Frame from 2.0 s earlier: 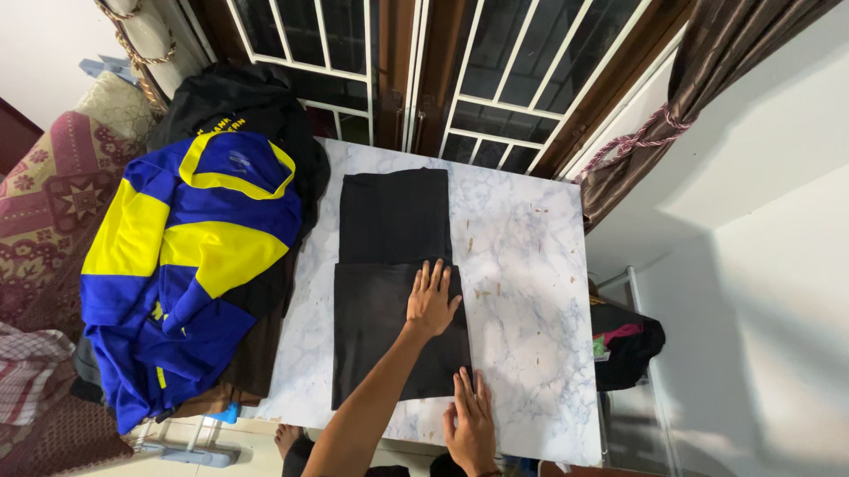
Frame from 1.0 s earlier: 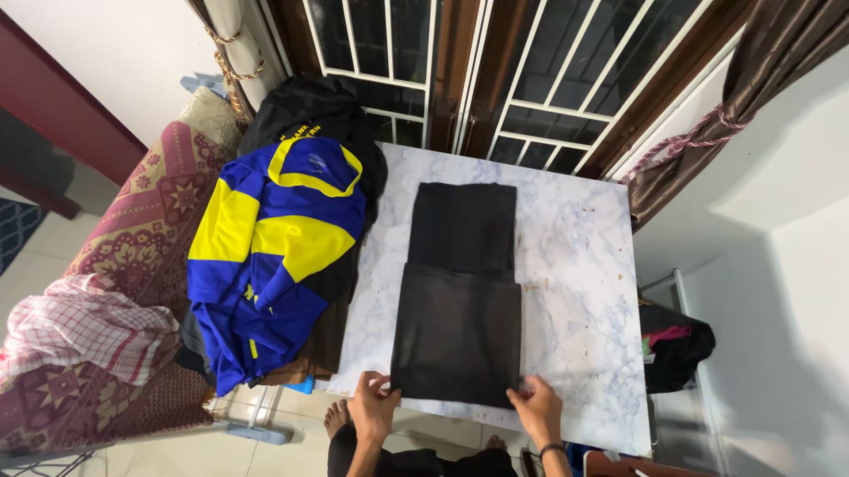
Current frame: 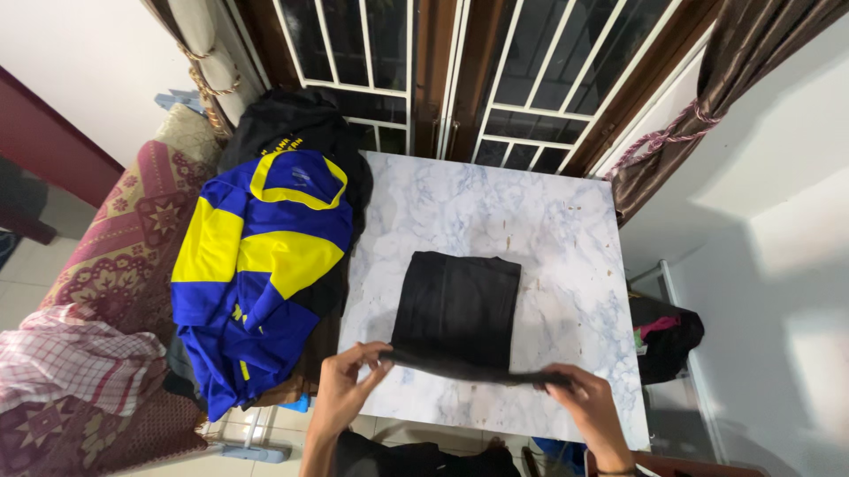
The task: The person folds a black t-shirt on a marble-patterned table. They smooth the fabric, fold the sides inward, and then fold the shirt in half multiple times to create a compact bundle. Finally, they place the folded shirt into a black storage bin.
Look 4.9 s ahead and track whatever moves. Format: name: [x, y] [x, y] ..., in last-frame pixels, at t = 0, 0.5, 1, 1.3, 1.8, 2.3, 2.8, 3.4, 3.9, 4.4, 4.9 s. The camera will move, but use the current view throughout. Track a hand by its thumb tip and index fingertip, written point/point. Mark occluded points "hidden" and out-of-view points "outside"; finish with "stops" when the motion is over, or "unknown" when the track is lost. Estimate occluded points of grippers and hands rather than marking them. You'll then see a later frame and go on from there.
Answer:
black t-shirt with gold print: [456, 322] [461, 303] [462, 302] [459, 309] [457, 306] [459, 324] stops
left hand: [389, 367]/[389, 351] [415, 241]/[410, 237] [415, 251]/[409, 248] [415, 259]/[410, 256] [425, 281]/[409, 257] [443, 328]/[444, 301] [463, 336]/[456, 306] [450, 351]/[448, 324] [446, 354]/[445, 328] [451, 357]/[446, 330] [456, 360]/[452, 330]
right hand: [549, 386]/[544, 377] [525, 269]/[532, 272] [519, 271]/[524, 275] [515, 277]/[521, 281] [498, 305]/[507, 286] [458, 334]/[466, 305] [462, 342]/[469, 315] [474, 371]/[475, 345] [531, 343]/[523, 338] [468, 354]/[476, 323] [464, 354]/[475, 327]

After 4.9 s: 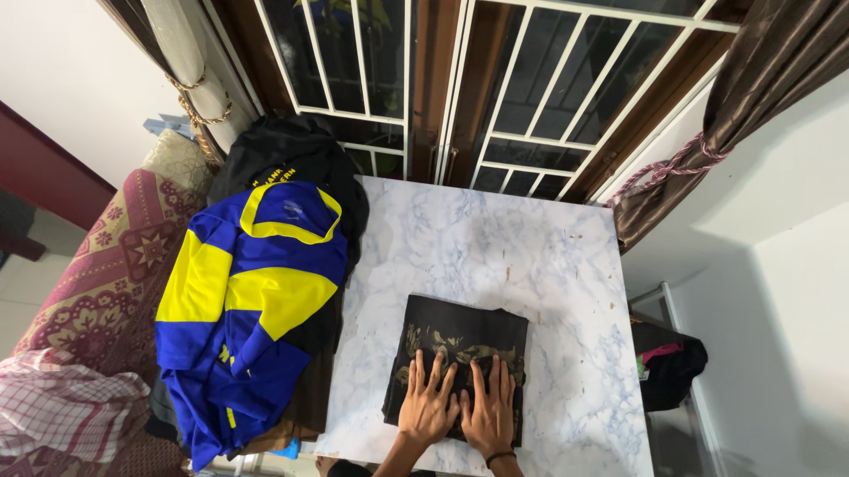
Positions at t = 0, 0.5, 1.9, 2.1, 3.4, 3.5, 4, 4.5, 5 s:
left hand: [456, 395]/[452, 363] [454, 397]/[449, 368] [451, 352]/[436, 319] [451, 351]/[436, 321] [440, 319]/[426, 288] [439, 324]/[424, 290] [447, 372]/[439, 338] [459, 396]/[463, 368] [463, 394]/[463, 366]
right hand: [464, 390]/[476, 361] [471, 397]/[474, 368] [475, 358]/[498, 331] [477, 346]/[496, 323] [480, 329]/[506, 303] [482, 332]/[504, 304] [474, 381]/[489, 356] [469, 390]/[474, 368] [472, 390]/[477, 370]

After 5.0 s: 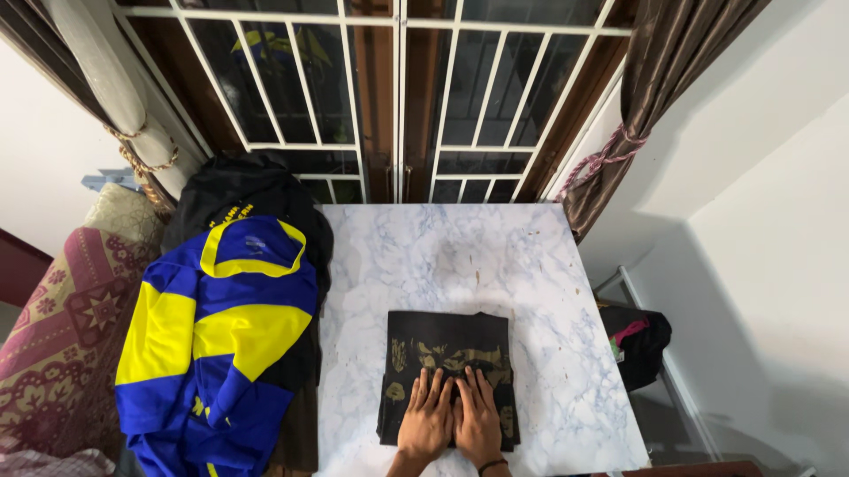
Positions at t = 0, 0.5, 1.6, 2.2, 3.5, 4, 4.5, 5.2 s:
left hand: [451, 407]/[447, 379] [408, 409]/[408, 381] [448, 390]/[435, 361] [444, 386]/[435, 359] [437, 372]/[435, 337] [437, 373]/[434, 340] [438, 376]/[427, 339] [414, 387]/[399, 355]
right hand: [459, 401]/[461, 380] [480, 414]/[483, 387] [453, 394]/[455, 366] [449, 382]/[449, 353] [446, 361]/[445, 334] [447, 367]/[447, 339] [450, 367]/[451, 340] [475, 388]/[477, 365]

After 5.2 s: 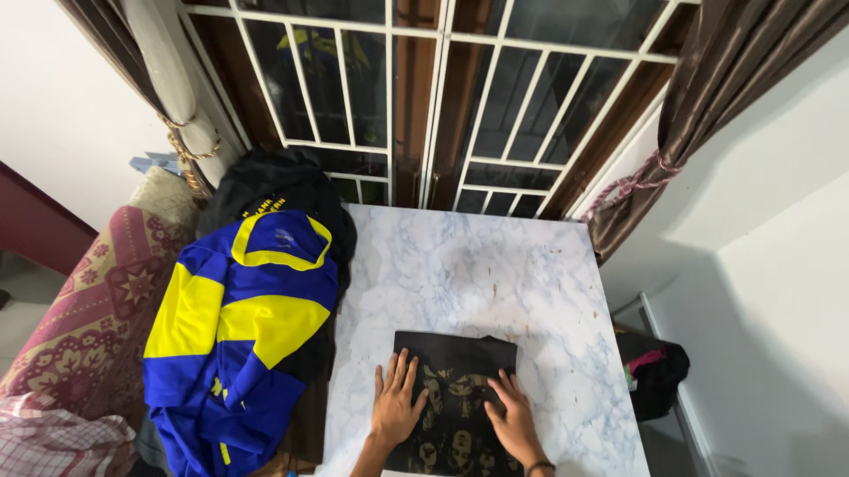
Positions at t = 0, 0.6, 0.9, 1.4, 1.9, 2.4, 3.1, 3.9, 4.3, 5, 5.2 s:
left hand: [426, 391]/[413, 357] [427, 394]/[413, 359] [428, 396]/[413, 360] [426, 415]/[422, 387] [422, 426]/[419, 396] [425, 425]/[417, 393] [448, 387]/[440, 355] [455, 416]/[449, 380] [457, 399]/[454, 376] [423, 395]/[424, 369] [421, 405]/[421, 378]
right hand: [486, 398]/[490, 374] [549, 389]/[533, 382] [502, 379]/[491, 378] [462, 411]/[460, 384] [541, 414]/[523, 407] [504, 335]/[491, 325] [461, 385]/[472, 354] [467, 405]/[472, 369] [461, 398]/[466, 370] [482, 408]/[488, 382] [481, 412]/[487, 385]

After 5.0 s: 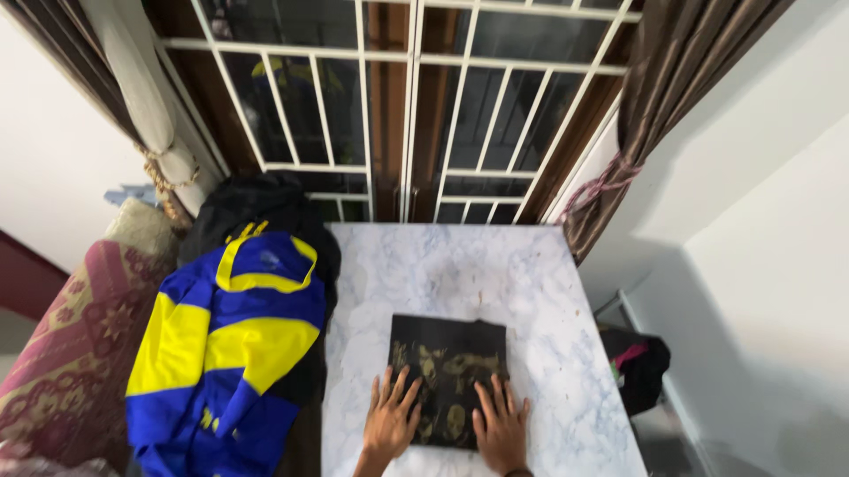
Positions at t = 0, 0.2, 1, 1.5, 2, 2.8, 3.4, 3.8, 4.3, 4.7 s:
black t-shirt with gold print: [447, 380] [447, 380] [447, 380] [447, 380] [447, 380] [447, 380] [447, 380] [447, 380] [435, 395] [430, 401]
left hand: [417, 407]/[415, 381] [416, 417]/[413, 390] [442, 409]/[434, 376] [442, 407]/[432, 373] [444, 378]/[437, 348] [420, 370]/[403, 342] [427, 364]/[401, 339] [423, 365]/[394, 339] [452, 412]/[442, 380] [436, 395]/[440, 386]
right hand: [476, 414]/[480, 387] [475, 418]/[479, 391] [453, 396]/[455, 365] [454, 394]/[455, 364] [449, 373]/[451, 346] [469, 369]/[486, 338] [468, 368]/[482, 339] [458, 385]/[458, 351] [465, 384]/[473, 355] [470, 411]/[472, 404]

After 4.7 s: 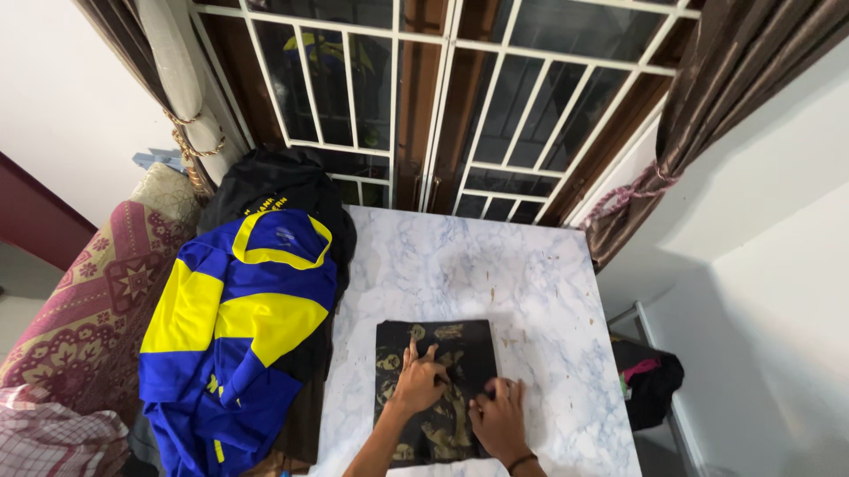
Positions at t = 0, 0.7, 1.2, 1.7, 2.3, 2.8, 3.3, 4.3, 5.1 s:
black t-shirt with gold print: [435, 392] [435, 386] [435, 386] [435, 386] [435, 386] [423, 380] [422, 379] [428, 386] [423, 387]
left hand: [441, 387]/[445, 378] [424, 363]/[398, 323] [424, 352]/[395, 314] [430, 357]/[411, 326] [424, 354]/[391, 329] [430, 377]/[430, 348] [437, 371]/[423, 339] [436, 367]/[420, 334] [390, 374]/[373, 341]
right hand: [473, 407]/[476, 400] [444, 357]/[460, 325] [453, 355]/[481, 328] [436, 354]/[447, 322] [462, 352]/[490, 328] [470, 374]/[478, 357] [444, 377]/[453, 345] [459, 339]/[478, 317] [450, 356]/[449, 332]

